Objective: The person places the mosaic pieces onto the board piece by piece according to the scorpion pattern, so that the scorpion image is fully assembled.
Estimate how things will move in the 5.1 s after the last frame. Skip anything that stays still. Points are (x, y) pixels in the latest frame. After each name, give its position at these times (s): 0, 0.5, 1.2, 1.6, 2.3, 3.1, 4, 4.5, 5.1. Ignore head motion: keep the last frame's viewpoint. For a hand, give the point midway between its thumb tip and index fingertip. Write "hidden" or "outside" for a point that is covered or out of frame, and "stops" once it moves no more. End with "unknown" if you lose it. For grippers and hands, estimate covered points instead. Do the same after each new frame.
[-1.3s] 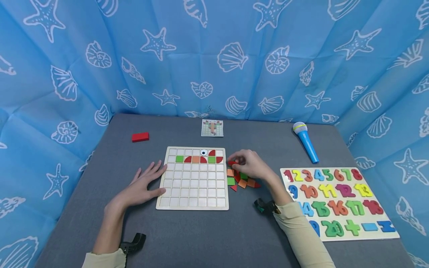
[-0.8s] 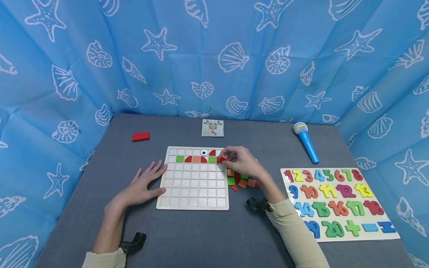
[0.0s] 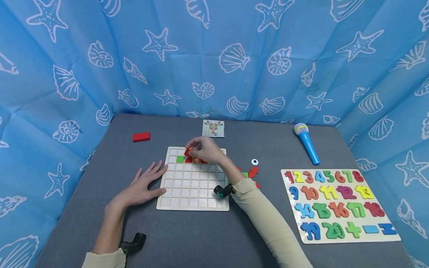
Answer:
red quarter-circle tile: hidden (238, 170) (238, 170) (237, 170) (237, 168) (233, 163) (191, 160) (177, 157) (172, 158)
right hand: (192, 151) (184, 149) (186, 152) (199, 157) (239, 169) (235, 165) (197, 163) (181, 159) (174, 160)

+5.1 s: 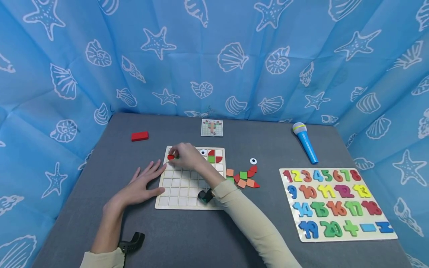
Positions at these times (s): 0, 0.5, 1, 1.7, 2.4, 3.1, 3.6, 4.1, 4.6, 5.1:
green square tile: (243, 175) (243, 175) (243, 175) (244, 175) (244, 174) (214, 165) (190, 165) (186, 165) stops
right hand: (173, 159) (172, 160) (186, 160) (231, 171) (246, 173) (220, 165) (196, 167) (191, 167) (203, 168) (227, 173)

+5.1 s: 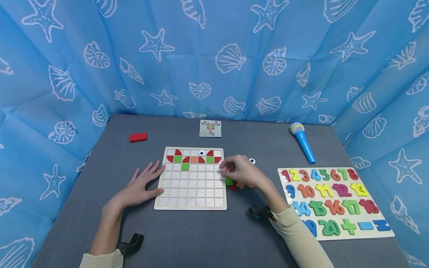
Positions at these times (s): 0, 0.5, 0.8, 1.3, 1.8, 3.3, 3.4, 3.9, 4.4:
green square tile: (229, 182) (229, 181) (229, 183) (224, 179) (207, 168) (201, 167) stops
right hand: (226, 173) (233, 183) (233, 183) (228, 177) (212, 168) (237, 165) (242, 164) (254, 160) (254, 160)

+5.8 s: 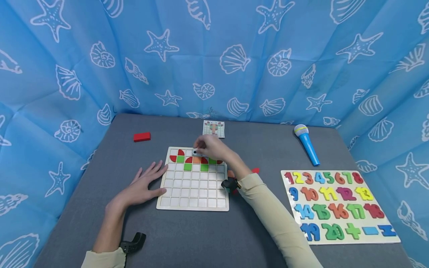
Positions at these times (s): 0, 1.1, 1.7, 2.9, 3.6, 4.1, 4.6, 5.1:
red quarter-circle tile: hidden hidden hidden (252, 175) (217, 172) (203, 175) stops
right hand: (199, 150) (190, 153) (207, 156) (254, 175) (222, 173) (208, 174) (207, 176) (221, 176)

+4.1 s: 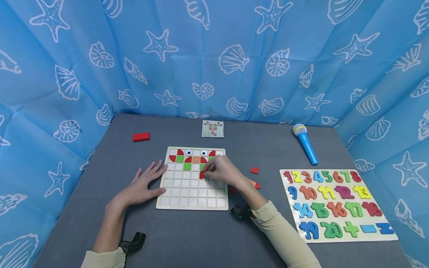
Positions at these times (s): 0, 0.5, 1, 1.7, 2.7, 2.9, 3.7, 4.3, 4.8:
red quarter-circle tile: (255, 170) (255, 170) (255, 170) (255, 170) (229, 167) (217, 169) (187, 172) stops
right hand: (207, 173) (206, 175) (221, 175) (259, 170) (233, 168) (222, 168) (190, 172) stops

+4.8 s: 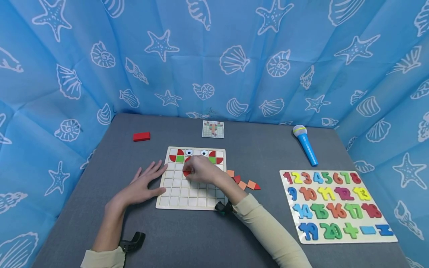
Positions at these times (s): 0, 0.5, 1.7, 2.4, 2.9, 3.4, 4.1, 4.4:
orange square tile: (231, 173) (231, 173) (231, 173) (220, 167) (200, 169) (195, 166) stops
right hand: (188, 175) (189, 176) (233, 174) (225, 167) (205, 170) (200, 168) (218, 171) (233, 177)

